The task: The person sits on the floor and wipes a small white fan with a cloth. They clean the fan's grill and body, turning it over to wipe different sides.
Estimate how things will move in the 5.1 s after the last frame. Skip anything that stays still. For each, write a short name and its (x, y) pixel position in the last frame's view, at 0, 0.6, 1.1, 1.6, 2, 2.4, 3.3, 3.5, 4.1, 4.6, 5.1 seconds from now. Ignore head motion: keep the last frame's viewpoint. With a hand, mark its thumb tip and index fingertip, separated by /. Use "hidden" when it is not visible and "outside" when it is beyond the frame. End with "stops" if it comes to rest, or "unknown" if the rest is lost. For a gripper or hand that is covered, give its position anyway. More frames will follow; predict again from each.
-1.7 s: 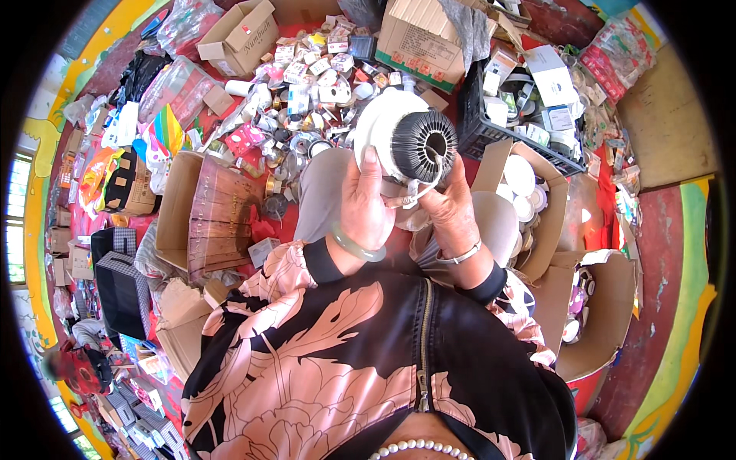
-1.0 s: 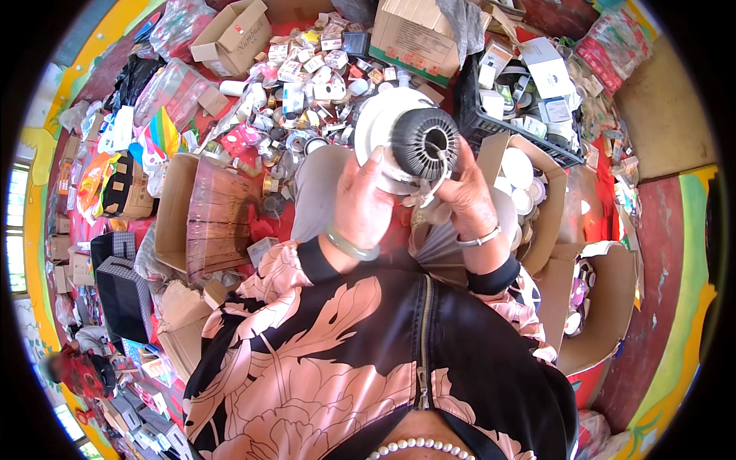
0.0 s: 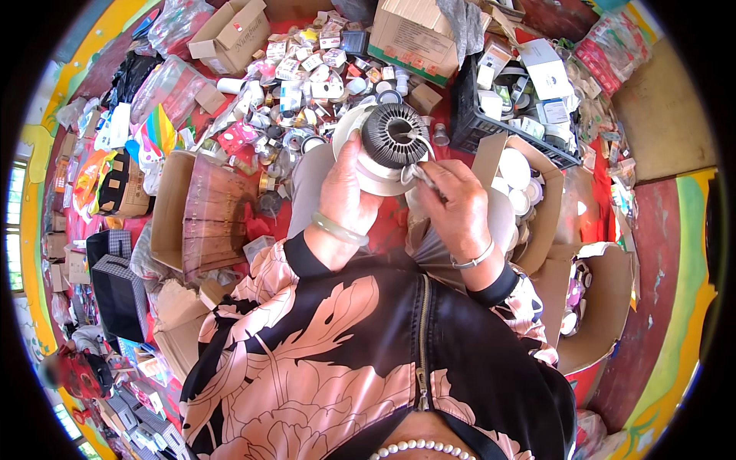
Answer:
round white fan-like fixture with dark fins: (385, 145) (385, 146) (383, 146) (389, 148) (387, 143) (381, 137) (393, 134) (390, 127) (388, 123) (399, 135) (417, 156)
small white cloth: (414, 184) (411, 184) (410, 184) (417, 189) (416, 185) (414, 179) (423, 182) (424, 166) (416, 165) (410, 163) (421, 181)
left hand: (354, 135)/(378, 124) (354, 136)/(376, 127) (353, 137)/(376, 126) (356, 137)/(379, 128) (355, 138)/(374, 122) (349, 133)/(374, 118) (371, 136)/(374, 117) (368, 136)/(384, 116) (349, 130)/(382, 111) (359, 132)/(392, 126) (393, 151)/(414, 149)
right hand: (428, 186)/(427, 170) (421, 185)/(419, 169) (418, 186)/(419, 172) (424, 177)/(425, 169) (414, 181)/(415, 175) (424, 173)/(427, 160) (430, 152)/(432, 154) (426, 145)/(429, 147) (415, 152)/(419, 152) (421, 179)/(416, 169) (426, 187)/(416, 161)

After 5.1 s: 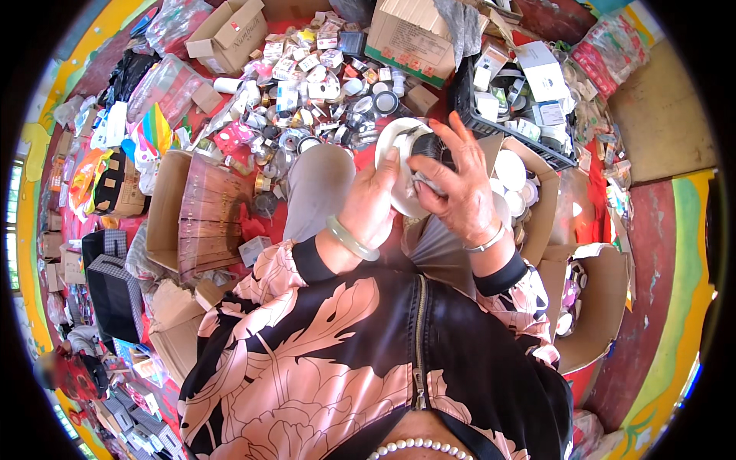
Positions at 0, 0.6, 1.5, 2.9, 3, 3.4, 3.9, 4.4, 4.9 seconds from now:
round white fan-like fixture with dark fins: (414, 156) (409, 142) (408, 138) (405, 135) (406, 135) (387, 125) (388, 120) stops
small white cloth: (417, 182) hidden hidden (416, 178) (435, 178) (447, 186) (420, 160) (411, 166) (410, 174)
left hand: (390, 151)/(411, 149) (387, 154)/(405, 150) (391, 155)/(409, 158) (355, 138)/(389, 125) (354, 136)/(389, 122) (342, 130)/(368, 114) (339, 132)/(367, 108) (336, 130)/(366, 107) (341, 124)/(372, 103)
right hand: (422, 187)/(413, 162) (410, 169)/(414, 153) (418, 162)/(419, 157) (430, 179)/(430, 166) (437, 178)/(438, 166) (450, 179)/(453, 172) (436, 135)/(433, 127) (415, 179)/(411, 169) (425, 143)/(440, 112)

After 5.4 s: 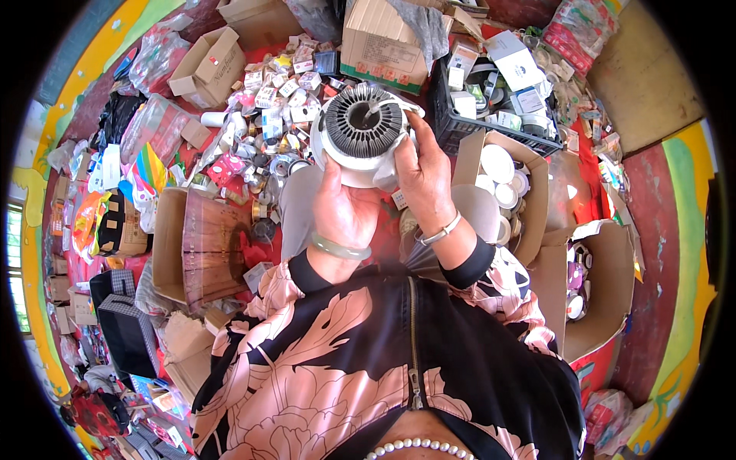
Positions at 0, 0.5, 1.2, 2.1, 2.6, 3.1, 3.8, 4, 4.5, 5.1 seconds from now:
round white fan-like fixture with dark fins: (362, 132) (362, 157) (367, 183) (368, 218) (382, 227) (396, 245) (403, 246) (377, 222) (375, 220) (383, 228)
small white cloth: (388, 172) (406, 197) (421, 205) (422, 230) (424, 219) (387, 219) (386, 209) (473, 172) (435, 233) (437, 243)
left hand: (324, 152)/(353, 129) (308, 152)/(346, 133) (310, 175)/(346, 157) (336, 210)/(355, 189) (351, 214)/(374, 201) (370, 228)/(387, 215) (372, 223)/(389, 213) (342, 210)/(365, 199) (341, 214)/(360, 192) (353, 225)/(371, 207)
right hand: (402, 141)/(409, 114) (408, 173)/(406, 137) (420, 190)/(419, 157) (418, 213)/(409, 204) (430, 218)/(425, 211) (411, 216)/(409, 208) (412, 206)/(410, 200) (479, 159)/(478, 153) (426, 214)/(420, 205) (432, 223)/(432, 217)

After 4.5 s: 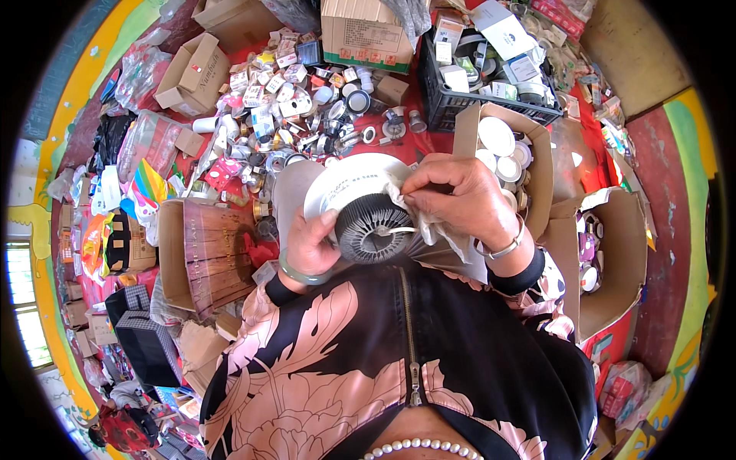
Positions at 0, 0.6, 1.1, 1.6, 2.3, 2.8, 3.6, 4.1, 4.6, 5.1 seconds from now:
round white fan-like fixture with dark fins: (365, 212) (373, 220) (382, 227) (353, 210) (366, 214) (367, 213) (344, 206) (358, 210) (351, 207) (363, 220)
small white cloth: (428, 221) (431, 231) (430, 230) (433, 226) (432, 244) (427, 244) (426, 236) (422, 209) (430, 189) (422, 204)
left hand: (328, 210)/(347, 184) (341, 220)/(359, 199) (354, 225)/(371, 205) (299, 219)/(320, 184) (327, 237)/(336, 195) (331, 229)/(342, 195) (273, 220)/(312, 187) (318, 229)/(325, 181) (294, 214)/(324, 185) (325, 224)/(343, 192)
right hand: (416, 201)/(408, 192) (424, 209)/(423, 204) (410, 207)/(411, 195) (428, 199)/(423, 191) (418, 203)/(431, 197) (410, 199)/(415, 185) (417, 207)/(420, 199) (408, 199)/(409, 176) (431, 192)/(429, 174) (420, 210)/(396, 164)

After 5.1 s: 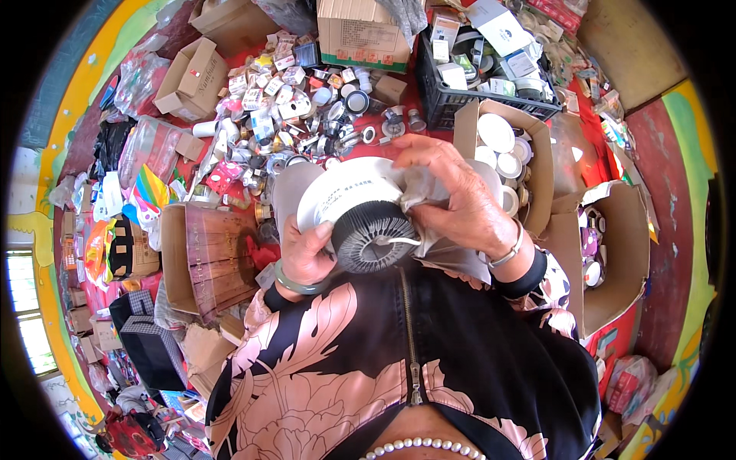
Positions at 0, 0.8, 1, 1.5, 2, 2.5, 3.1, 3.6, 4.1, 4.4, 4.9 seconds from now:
round white fan-like fixture with dark fins: (362, 219) (381, 234) (378, 230) (372, 224) (359, 216) (368, 213) (367, 212) (370, 206) (341, 200) (349, 205) (349, 198)
small white cloth: (421, 201) (433, 232) (433, 229) (469, 181) (387, 208) (404, 193) (406, 193) (420, 171) (420, 193) (405, 206) (446, 186)
left hand: (325, 224)/(342, 192) (344, 232)/(367, 212) (342, 222)/(367, 207) (323, 217)/(351, 197) (316, 212)/(341, 189) (327, 208)/(347, 189) (330, 209)/(347, 186) (323, 203)/(345, 185) (285, 209)/(314, 180) (305, 206)/(331, 189) (294, 207)/(323, 186)
right hand: (419, 207)/(394, 162) (419, 222)/(410, 186) (423, 223)/(408, 185) (481, 137)/(475, 133) (398, 204)/(379, 179) (418, 208)/(411, 190) (419, 206)/(407, 187) (426, 172)/(422, 156) (439, 189)/(433, 162) (409, 205)/(393, 171) (449, 165)/(443, 144)

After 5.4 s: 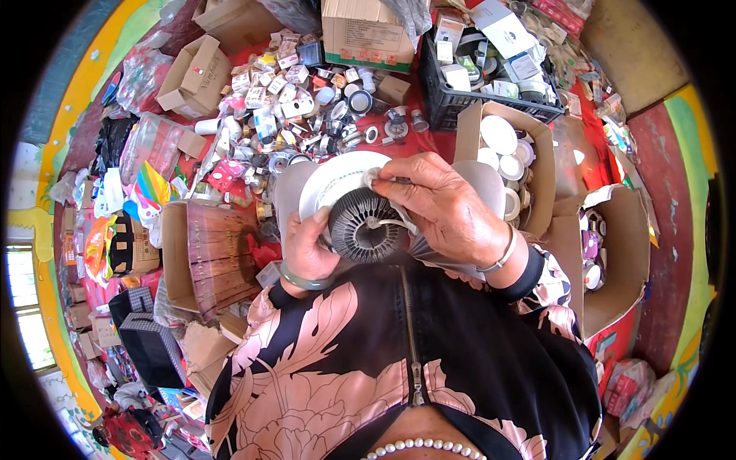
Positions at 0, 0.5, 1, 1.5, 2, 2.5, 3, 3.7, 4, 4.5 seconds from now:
round white fan-like fixture with dark fins: (360, 212) (360, 223) (399, 263) (361, 216) (392, 248) (371, 221) (346, 207) (365, 225) (390, 251) (352, 217)
small white cloth: (389, 198) (454, 200) (372, 233) (451, 200) (373, 217) (416, 202) (432, 150) (411, 218) (377, 235) (374, 236)
left hand: (319, 210)/(337, 187) (321, 227)/(340, 198) (377, 253)/(380, 246) (325, 215)/(340, 198) (363, 234)/(374, 221) (327, 212)/(351, 197) (294, 206)/(319, 182) (328, 220)/(349, 197) (367, 234)/(378, 223) (378, 232)/(378, 211)
right hand: (406, 206)/(383, 188) (468, 189)/(457, 173) (391, 239)/(379, 232) (461, 189)/(453, 181) (379, 203)/(361, 188) (404, 184)/(400, 184) (431, 159)/(427, 137) (427, 217)/(407, 203) (387, 221)/(373, 218) (386, 223)/(371, 217)

